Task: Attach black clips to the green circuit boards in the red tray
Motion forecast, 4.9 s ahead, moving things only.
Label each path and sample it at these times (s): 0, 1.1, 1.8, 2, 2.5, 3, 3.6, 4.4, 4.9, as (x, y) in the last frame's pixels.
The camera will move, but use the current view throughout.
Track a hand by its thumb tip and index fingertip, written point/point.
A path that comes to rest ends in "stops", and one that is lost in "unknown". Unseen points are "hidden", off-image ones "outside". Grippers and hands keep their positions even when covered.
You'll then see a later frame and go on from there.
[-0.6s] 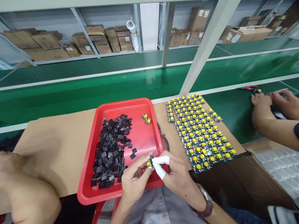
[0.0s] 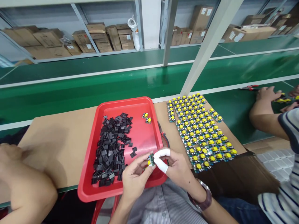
green circuit board with yellow top: (151, 161) (149, 161) (145, 164) (146, 153) (140, 136) (135, 122) stops
green circuit board with yellow top: hidden (146, 172) (143, 172) (146, 177) (146, 177) (146, 174) (140, 160) (138, 164) (142, 166)
black clip: (153, 156) (152, 156) (146, 160) (146, 149) hidden hidden hidden hidden hidden
black clip: (135, 149) (135, 149) (135, 149) (135, 149) (135, 149) (142, 153) (148, 156) (146, 162) (147, 163)
left hand: (154, 166)/(151, 154) (151, 165)/(149, 153) (147, 168)/(145, 157) (147, 153)/(147, 142) (143, 121)/(141, 113) (144, 175)/(144, 169) (136, 162)/(140, 152) (134, 163)/(138, 156) (148, 172)/(144, 161)
right hand: (156, 160)/(154, 160) (156, 165)/(154, 157) (151, 169)/(144, 161) (152, 162)/(148, 149) (144, 157)/(139, 152) (144, 153)/(142, 153) (152, 158)/(150, 151) (151, 163)/(148, 161) (151, 165)/(147, 164)

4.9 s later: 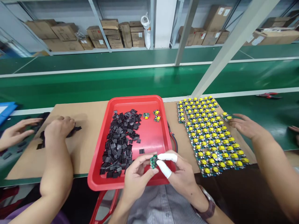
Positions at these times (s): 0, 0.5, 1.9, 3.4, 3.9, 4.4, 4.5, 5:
green circuit board with yellow top: (153, 162) (155, 162) (156, 161) (155, 161) (153, 160) (151, 159) (153, 155) (149, 115)
black clip: (156, 159) (156, 157) (156, 159) (149, 167) (148, 161) (148, 155) (152, 152) hidden
left hand: (157, 169)/(153, 157) (157, 167)/(156, 158) (157, 166)/(158, 158) (159, 168)/(150, 160) (98, 157)/(99, 154) (145, 158)/(144, 148) (152, 156)/(154, 145) (153, 104)/(149, 95)

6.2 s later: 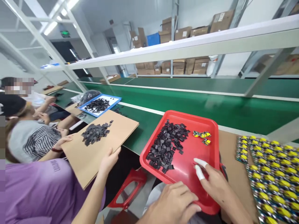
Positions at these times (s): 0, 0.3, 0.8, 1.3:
black clip: (194, 163) (200, 167) (195, 174) hidden
strip of yellow-topped circuit boards: (242, 149) (242, 149) (242, 149) (238, 139)
right hand: (198, 167)/(193, 161) (203, 165)/(198, 161) (200, 176)/(192, 169) (193, 175)/(186, 172)

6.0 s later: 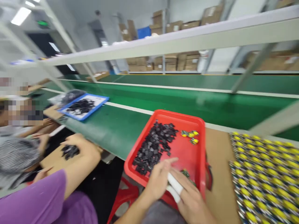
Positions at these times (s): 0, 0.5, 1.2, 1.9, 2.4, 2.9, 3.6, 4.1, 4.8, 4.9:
strip of yellow-topped circuit boards: (239, 146) (239, 146) (239, 146) (237, 139) (190, 138) (183, 178) (176, 171) hidden hidden hidden
left hand: (170, 160)/(177, 161) (181, 154)/(187, 160) (184, 190)/(190, 170) (181, 175)/(185, 166) unknown
right hand: (179, 192)/(171, 177) (192, 177)/(190, 156) (204, 166)/(200, 158) (233, 144)/(238, 141) (196, 161)/(197, 153) (184, 182)/(179, 165) (181, 178)/(174, 165) (178, 184)/(173, 166) (179, 187)/(170, 171) (180, 188)/(172, 173)

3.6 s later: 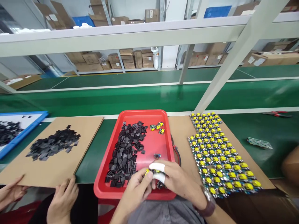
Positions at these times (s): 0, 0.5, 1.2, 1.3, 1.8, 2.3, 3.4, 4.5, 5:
green circuit board with yellow top: hidden hidden hidden hidden hidden hidden hidden (143, 162) (154, 165)
black clip: hidden hidden hidden hidden hidden hidden hidden (170, 157) (160, 162)
left hand: (154, 173)/(157, 182) (154, 170)/(156, 162) (143, 162)/(153, 158) (138, 161)/(150, 157) (150, 161)/(155, 155) (152, 190)/(152, 167) (139, 173)/(144, 175) (144, 165)/(147, 156) (150, 168)/(153, 157)
right hand: (155, 176)/(146, 167) (154, 184)/(145, 169) (156, 185)/(144, 176) (158, 185)/(146, 177) (160, 158)/(155, 147) (154, 156)/(151, 156) (148, 172)/(141, 169) (171, 153)/(168, 150) (164, 165)/(162, 162)

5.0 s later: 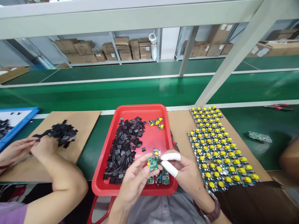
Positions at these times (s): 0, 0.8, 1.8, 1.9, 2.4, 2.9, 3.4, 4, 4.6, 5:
green circuit board with yellow top: (153, 163) (157, 167) (158, 167) (158, 167) (157, 168) (157, 168) (158, 169) (158, 168) (156, 167) (157, 169)
left hand: (149, 167)/(152, 155) (160, 175)/(154, 170) (157, 174)/(158, 165) (157, 174)/(158, 166) (157, 172)/(159, 165) (159, 173)/(158, 164) (158, 174)/(159, 167) (159, 174)/(158, 165) (158, 172)/(156, 162) (159, 174)/(159, 167)
right hand: (164, 163)/(162, 160) (162, 167)/(161, 166) (164, 168)/(161, 171) (164, 168)/(161, 172) (163, 167)/(159, 171) (163, 168)/(158, 168) (165, 171)/(160, 176) (163, 167)/(158, 165) (161, 167)/(158, 162) (160, 169)/(157, 167)

